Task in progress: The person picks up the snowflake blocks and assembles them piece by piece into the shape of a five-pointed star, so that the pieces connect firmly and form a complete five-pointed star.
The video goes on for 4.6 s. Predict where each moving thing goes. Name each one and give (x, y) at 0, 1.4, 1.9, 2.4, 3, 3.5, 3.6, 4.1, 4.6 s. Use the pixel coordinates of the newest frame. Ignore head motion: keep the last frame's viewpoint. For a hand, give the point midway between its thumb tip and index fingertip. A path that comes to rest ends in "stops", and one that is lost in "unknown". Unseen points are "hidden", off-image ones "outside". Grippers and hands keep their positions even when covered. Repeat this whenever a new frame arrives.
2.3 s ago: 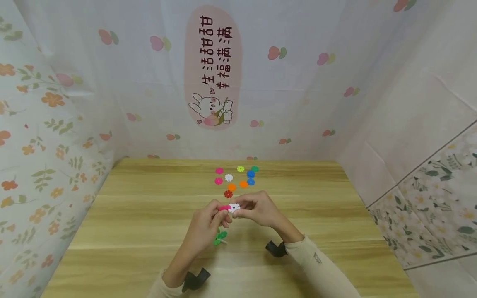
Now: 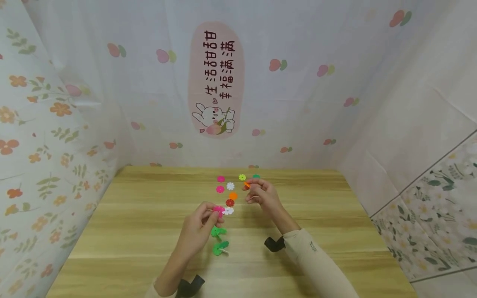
pink snowflake block: (219, 211) (229, 207) (227, 209) (226, 210) (226, 212) (223, 212) (218, 213) (213, 220) hidden
white snowflake block: (228, 211) (233, 213) (231, 215) (229, 215) (233, 218) (230, 216) (225, 216) (219, 222) hidden
orange snowflake block: (247, 185) (237, 205) (234, 208) (233, 208) (233, 211) (230, 210) (225, 210) (219, 218) (216, 219)
right hand: (249, 186) (240, 208) (237, 211) (235, 211) (238, 209) (238, 200) (244, 193) (261, 181) (255, 182)

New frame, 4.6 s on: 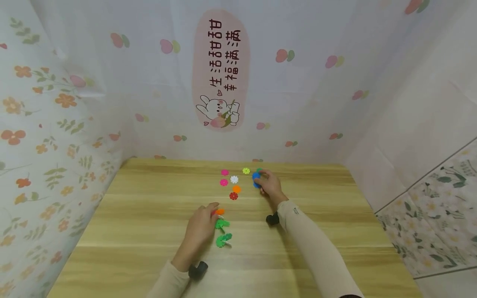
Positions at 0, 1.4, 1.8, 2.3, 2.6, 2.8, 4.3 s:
blue snowflake block: (256, 175) (235, 206) (232, 213) (226, 211) (224, 211) (225, 211) (232, 201)
blue snowflake block: (257, 185) (257, 185) (257, 185) (257, 185) (257, 185) (258, 188) (255, 196)
left hand: (220, 212) (232, 208) (235, 214) (230, 214) (229, 213) (230, 215) (235, 205)
right hand: (259, 176) (237, 207) (232, 214) (245, 191) (260, 187) (259, 189) (253, 198)

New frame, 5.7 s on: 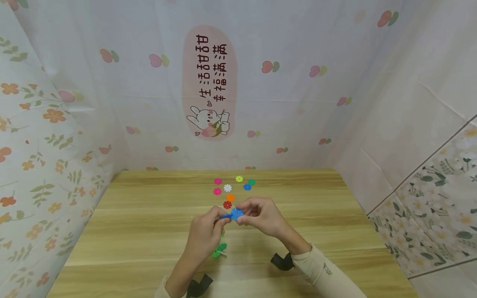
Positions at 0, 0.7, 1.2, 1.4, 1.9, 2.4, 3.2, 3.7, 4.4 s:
blue snowflake block: (227, 216) (225, 214) (219, 216) (218, 216) (217, 216) (219, 216) (225, 212) (229, 213) (228, 216)
blue snowflake block: (236, 214) (234, 212) (229, 212) (228, 213) (227, 213) (229, 214) (235, 213) (238, 217) (237, 221)
green snowflake block: (252, 182) (252, 182) (252, 182) (252, 182) (251, 181) (252, 183) (244, 203) (243, 212) (239, 214)
right hand: (239, 216) (237, 211) (260, 173) (259, 176) (255, 182) (254, 185) (246, 205) (245, 212) (242, 215)

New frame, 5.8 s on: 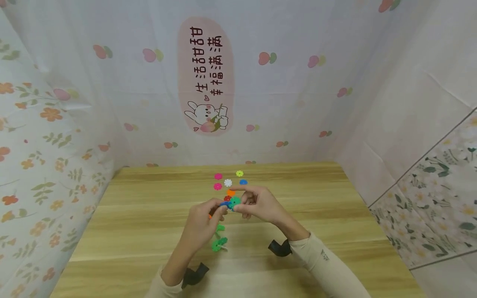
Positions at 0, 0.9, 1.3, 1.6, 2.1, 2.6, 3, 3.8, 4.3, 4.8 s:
blue snowflake block: (224, 204) (207, 206) (209, 209) (208, 208) (208, 208) (208, 208) (208, 208) (208, 208) hidden hidden
blue snowflake block: (231, 207) (212, 207) (213, 209) (214, 209) (214, 209) (214, 209) (214, 209) hidden hidden hidden
green snowflake block: (235, 202) (212, 202) stops
blue snowflake block: (243, 182) (243, 182) (243, 182) (243, 182) (243, 182) (243, 184) (240, 191) (224, 217) (217, 216) (215, 217)
left hand: (228, 210) (207, 205) (208, 204) (207, 199) (212, 198) (215, 200) (216, 202) (228, 218) (223, 215) (219, 216)
right hand: (235, 199) (258, 181) (254, 183) (252, 182) (247, 185) (244, 185) (242, 192) (226, 218) (236, 185) (233, 180)

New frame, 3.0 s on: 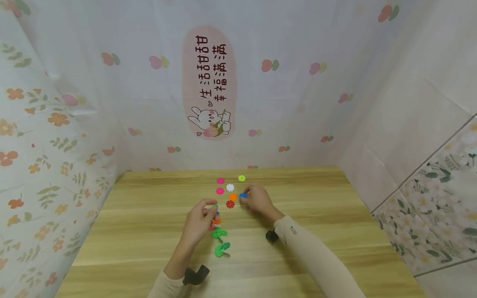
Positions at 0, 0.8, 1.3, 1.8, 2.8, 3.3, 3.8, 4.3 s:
blue snowflake block: (244, 195) (230, 220) (223, 219) (220, 219) (219, 214) (224, 206) (228, 208) (229, 213)
white snowflake block: (230, 187) (230, 187) (230, 187) (230, 187) (231, 190) (239, 201) (241, 207) (239, 214)
left hand: (220, 206) (231, 223) (226, 220) (222, 221) (222, 218) (229, 209) (233, 213) (233, 218)
right hand: (245, 197) (229, 223) (239, 189) (235, 185) (234, 192) (240, 203) (242, 210) (239, 216)

